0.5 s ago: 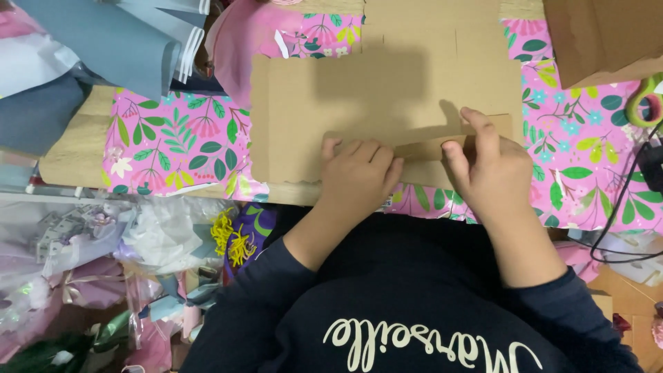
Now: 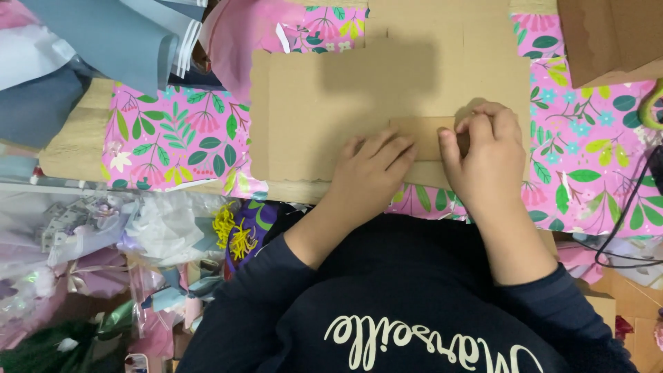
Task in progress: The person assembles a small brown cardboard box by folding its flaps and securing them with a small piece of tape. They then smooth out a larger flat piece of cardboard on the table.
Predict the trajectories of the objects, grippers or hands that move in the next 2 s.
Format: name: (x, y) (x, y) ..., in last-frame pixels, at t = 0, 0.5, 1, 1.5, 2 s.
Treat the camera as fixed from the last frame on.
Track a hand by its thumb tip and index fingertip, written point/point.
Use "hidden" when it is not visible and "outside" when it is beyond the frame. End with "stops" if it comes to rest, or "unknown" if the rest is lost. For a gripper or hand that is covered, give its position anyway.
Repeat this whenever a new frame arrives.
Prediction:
left hand: (404, 165)/(419, 147) (423, 207)/(419, 153) (422, 211)/(420, 155) (415, 205)/(419, 155) (389, 216)/(395, 167)
right hand: (447, 132)/(465, 132) (433, 198)/(426, 151) (431, 200)/(430, 151) (423, 203)/(436, 148) (428, 201)/(446, 148)

